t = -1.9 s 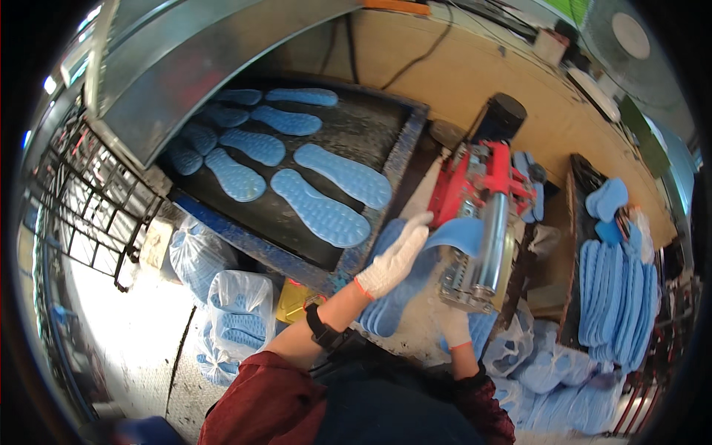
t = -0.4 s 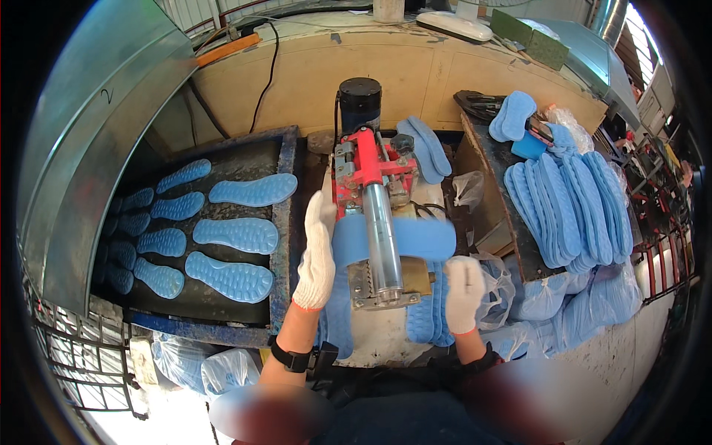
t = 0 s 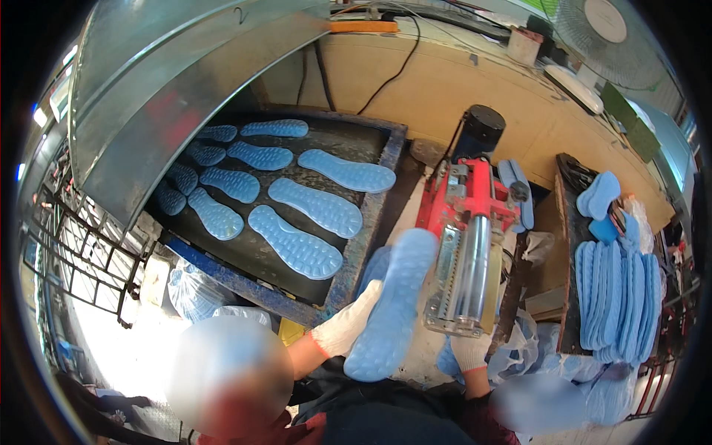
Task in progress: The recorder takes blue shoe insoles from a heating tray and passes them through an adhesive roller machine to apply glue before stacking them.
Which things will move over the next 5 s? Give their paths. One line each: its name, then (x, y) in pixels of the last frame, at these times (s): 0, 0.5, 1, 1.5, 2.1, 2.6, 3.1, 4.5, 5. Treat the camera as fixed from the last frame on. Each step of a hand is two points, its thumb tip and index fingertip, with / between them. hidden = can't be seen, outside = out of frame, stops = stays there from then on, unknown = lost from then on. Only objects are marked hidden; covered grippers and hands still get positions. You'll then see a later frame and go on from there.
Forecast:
blue shoe insole: (392, 306) (366, 138) (357, 139) (342, 137) stops
blue shoe insole: hidden (392, 309) (392, 309) (412, 350) (432, 248) (393, 290) (416, 258) (472, 313) (451, 325)
left hand: (376, 279)/(403, 284) (335, 116)/(358, 116) (349, 134)/(360, 123) (405, 331)/(406, 321) (417, 263)/(441, 239) (390, 300)/(411, 276) (425, 270)/(426, 254) (389, 267)/(398, 242) (369, 267)/(367, 255)
right hand: (456, 320)/(465, 307) (458, 329)/(472, 313) (459, 322)/(481, 309) (423, 340)/(422, 327) (466, 318)/(467, 312) (463, 321)/(466, 315) (464, 322)/(467, 314) (471, 335)/(479, 317) (463, 335)/(478, 316)

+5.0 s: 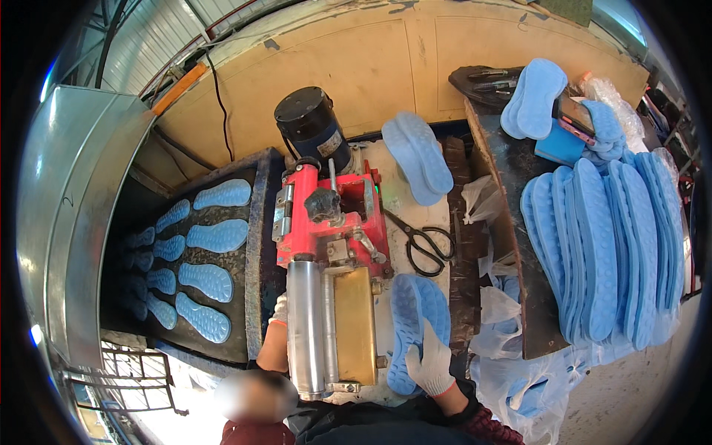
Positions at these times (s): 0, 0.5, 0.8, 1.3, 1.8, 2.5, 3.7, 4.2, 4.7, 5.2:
blue shoe insole: (407, 332) (429, 308) (433, 314) (445, 325) (453, 320) (436, 342) (433, 332) (430, 345) (424, 324) (408, 342)
left hand: (303, 301)/(300, 287) (334, 281)/(331, 270) (317, 307)/(307, 290) (305, 327)/(283, 305) (310, 326)/(285, 302) (298, 328)/(266, 304) (294, 313)/(264, 293) (281, 322)/(263, 310) (282, 322)/(259, 303) (281, 319)/(262, 300)
right hand: (413, 347)/(425, 320) (424, 339)/(436, 313) (435, 328)/(443, 302) (452, 311)/(460, 287) (462, 302)/(469, 284) (446, 320)/(448, 308) (446, 309)/(456, 289) (446, 318)/(449, 299) (424, 328)/(438, 304) (417, 330)/(440, 307)

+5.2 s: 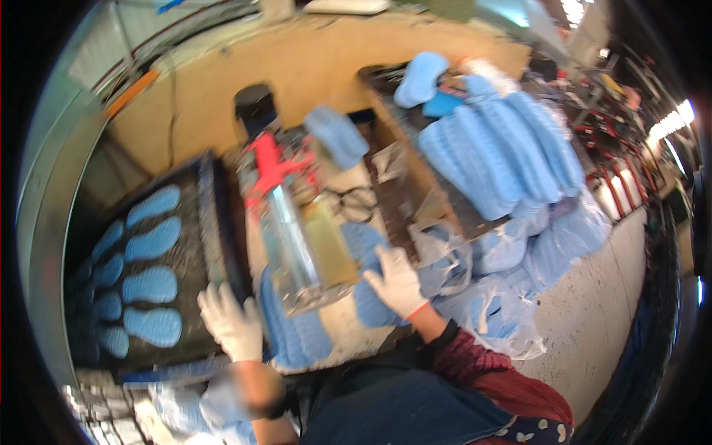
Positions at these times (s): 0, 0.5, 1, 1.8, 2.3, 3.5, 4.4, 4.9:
blue shoe insole: (372, 273) (372, 273) (372, 273) (372, 273) (372, 273) (372, 273) (375, 211) (310, 231)
left hand: (243, 304)/(221, 286) outside outside unknown
right hand: (367, 274)/(380, 248) (485, 423)/(473, 423) (501, 441)/(476, 444) (536, 438)/outside (547, 432)/(523, 438) (551, 389)/(547, 383) (390, 232)/(380, 212) (398, 224)/(388, 229)

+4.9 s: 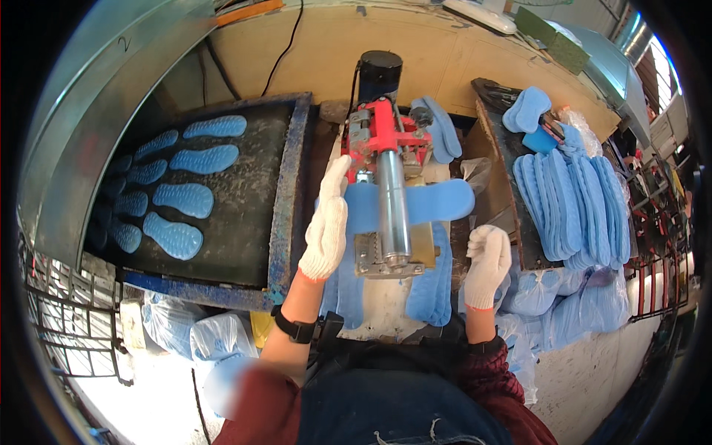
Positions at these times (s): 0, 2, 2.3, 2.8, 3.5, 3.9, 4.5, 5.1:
blue shoe insole: (406, 205) (226, 237) stops
blue shoe insole: (425, 284) (345, 288) (287, 235) (263, 196) (238, 197) stops
blue shoe insole: hidden hidden hidden (470, 231) (371, 212) (322, 266) (280, 156) (259, 157)
blue shoe insole: hidden hidden hidden hidden hidden hidden (463, 226) (382, 205)
left hand: (332, 197)/(341, 159) (320, 267)/(345, 253) (244, 227)/(269, 207) (231, 198)/(227, 190) (332, 215)/(341, 199) (274, 232)/(311, 220) (250, 136)/(257, 146) (335, 190)/(331, 160)
right hand: (482, 232)/(471, 233) (434, 269)/(447, 253) (435, 267)/(442, 254) (468, 243)/(471, 230) (419, 259)/(416, 247) (388, 258)/(391, 240) (472, 229)/(473, 212) (457, 238)/(454, 233)

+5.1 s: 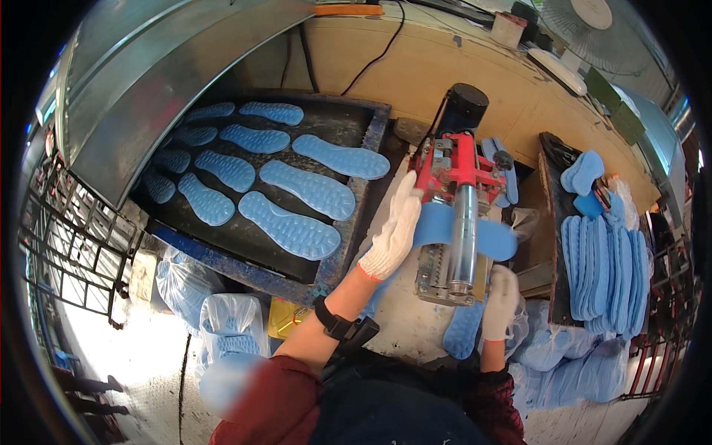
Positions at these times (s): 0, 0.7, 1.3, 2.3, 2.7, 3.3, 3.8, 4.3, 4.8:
blue shoe insole: (462, 231) (366, 142) (340, 119) stops
blue shoe insole: (380, 283) (380, 283) (380, 283) (380, 283) (389, 278) (403, 279) (425, 248) (465, 242) (436, 230)
blue shoe insole: hidden hidden hidden hidden (462, 308) (444, 324) (428, 308) hidden hidden
left hand: (410, 205)/(407, 174) (329, 121)/(356, 118) (344, 108)/(358, 123) (412, 167)/(396, 145) (382, 269)/(370, 240) (385, 265)/(385, 239) (398, 249)/(403, 215) (414, 250)/(433, 223) (403, 219)/(402, 201)
right hand: (498, 277)/(496, 272) (467, 300)/(468, 295) (476, 295)/(470, 289) (456, 298)/(461, 283) (460, 298)/(493, 285) (453, 292)/(474, 277) (447, 296)/(448, 285) stops

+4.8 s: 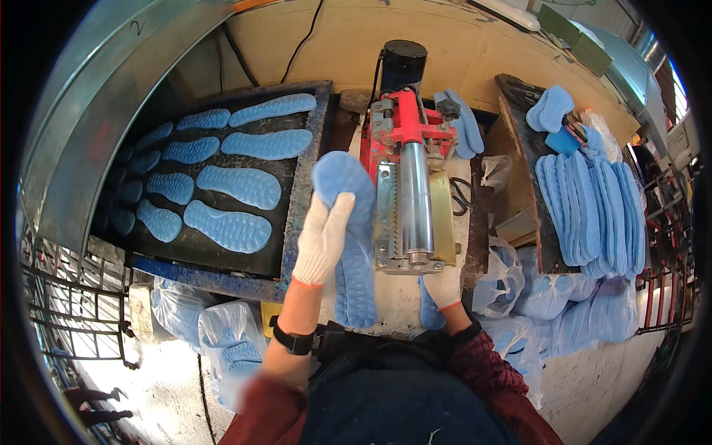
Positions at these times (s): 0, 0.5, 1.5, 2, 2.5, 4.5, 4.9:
blue shoe insole: (347, 206) (335, 259) (436, 195) (382, 210) (314, 264) (297, 238) (312, 239)
left hand: (345, 196)/(344, 176) (318, 233)/(325, 216) (343, 208)/(358, 145) (348, 211)/(364, 187) (271, 231)/(316, 221) (288, 240)/(305, 223) (300, 249)/(294, 237)
right hand: (426, 267)/(431, 250) (426, 265)/(429, 255) (479, 219)/(468, 198) (459, 253)/(455, 246) (435, 262)/(432, 255) (437, 244)/(441, 235) (451, 251)/(454, 242)

